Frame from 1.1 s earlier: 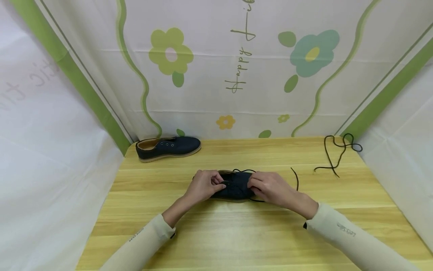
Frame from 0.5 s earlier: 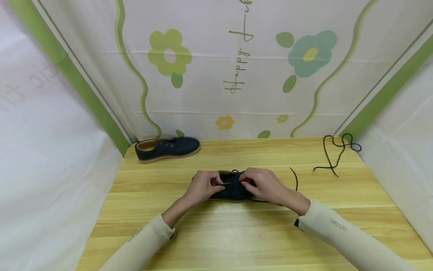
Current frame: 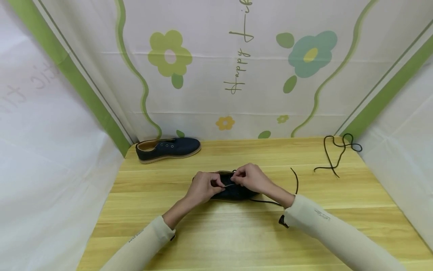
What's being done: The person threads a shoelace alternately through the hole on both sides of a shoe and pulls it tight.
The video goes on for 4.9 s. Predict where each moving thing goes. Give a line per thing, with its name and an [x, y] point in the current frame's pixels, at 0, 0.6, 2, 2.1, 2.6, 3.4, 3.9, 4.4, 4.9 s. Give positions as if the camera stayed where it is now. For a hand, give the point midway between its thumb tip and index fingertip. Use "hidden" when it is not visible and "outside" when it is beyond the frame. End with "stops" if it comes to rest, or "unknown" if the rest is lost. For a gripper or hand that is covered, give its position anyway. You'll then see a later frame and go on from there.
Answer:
black shoelace: [252, 199] [252, 200] [244, 172] [245, 173] [249, 174] [252, 174] [255, 174] [252, 199] [253, 199]
left hand: [225, 190] [224, 191] [225, 187] [225, 187] [225, 187] [225, 187] [225, 185] [219, 179] [220, 173]
right hand: [232, 182] [229, 184] [270, 152] [275, 152] [300, 149] [322, 144] [309, 142] [279, 149] [250, 167]

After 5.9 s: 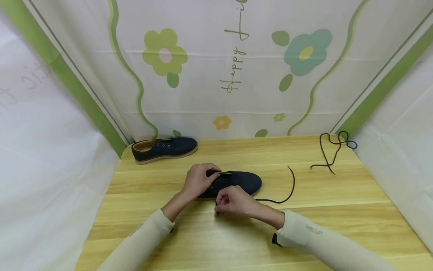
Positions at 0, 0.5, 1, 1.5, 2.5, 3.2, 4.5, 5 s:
black shoelace: [260, 200] [252, 199] [245, 217] [244, 198] [246, 197] [240, 194] [240, 196] [241, 198]
right hand: [216, 212] [215, 219] [229, 207] [267, 178] [295, 169] [303, 132] [234, 165] [228, 170]

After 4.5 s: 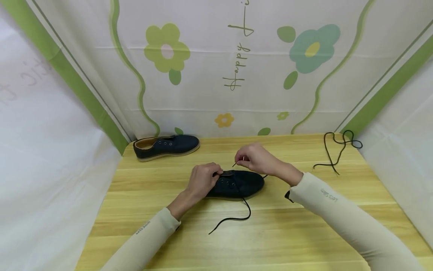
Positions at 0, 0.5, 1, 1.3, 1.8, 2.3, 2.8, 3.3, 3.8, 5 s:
black shoelace: [242, 196] [243, 198] [243, 199] [244, 198] [244, 198] [244, 198] [244, 198] [239, 187] [237, 182] [238, 171]
right hand: [236, 164] [230, 169] [228, 172] [228, 172] [228, 171] [225, 173] [225, 174] [236, 167] [252, 166] [298, 143]

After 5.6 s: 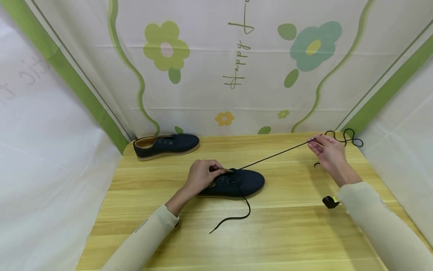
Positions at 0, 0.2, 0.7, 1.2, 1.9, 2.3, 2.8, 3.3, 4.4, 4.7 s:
black shoelace: [239, 170] [239, 170] [239, 170] [241, 170] [241, 170] [241, 171] [240, 186] [240, 189] [242, 192] [244, 197]
left hand: [225, 172] [225, 172] [225, 172] [224, 172] [224, 173] [224, 173] [221, 171] [219, 181] [220, 187] [220, 188]
right hand: [318, 135] [322, 136] [332, 136] [340, 137] [342, 139] [336, 138] [314, 133] [287, 136] [237, 167] [231, 173]

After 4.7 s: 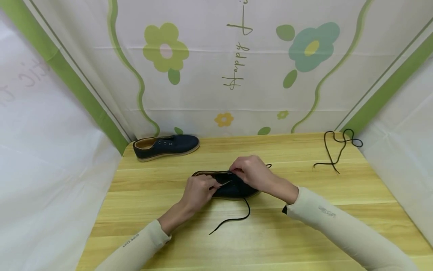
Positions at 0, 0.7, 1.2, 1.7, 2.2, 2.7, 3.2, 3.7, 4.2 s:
black shoelace: [244, 197] [245, 199] [245, 199] [245, 199] [245, 199] [246, 200] [248, 205] [248, 208] [248, 210]
right hand: [231, 173] [226, 180] [226, 181] [225, 183] [223, 181] [225, 181] [223, 185] [220, 186] [224, 183]

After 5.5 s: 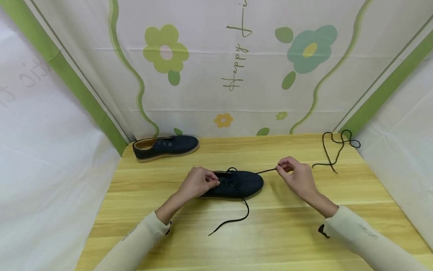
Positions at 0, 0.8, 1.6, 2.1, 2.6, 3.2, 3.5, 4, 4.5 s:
black shoelace: [238, 185] [241, 184] [240, 185] [240, 189] [240, 189] [242, 195] [245, 200] [241, 218] [224, 222]
navy shoe with tan sole: [230, 184] [230, 184] [230, 184] [230, 184] [230, 184] [229, 185] [223, 189] [229, 180] [229, 182]
left hand: [219, 185] [219, 185] [219, 184] [219, 184] [219, 181] [217, 170] [217, 170] [217, 172] [218, 173]
right hand: [279, 168] [308, 161] [329, 158] [316, 152] [285, 148] [234, 165] [216, 179] [212, 199] [210, 204]

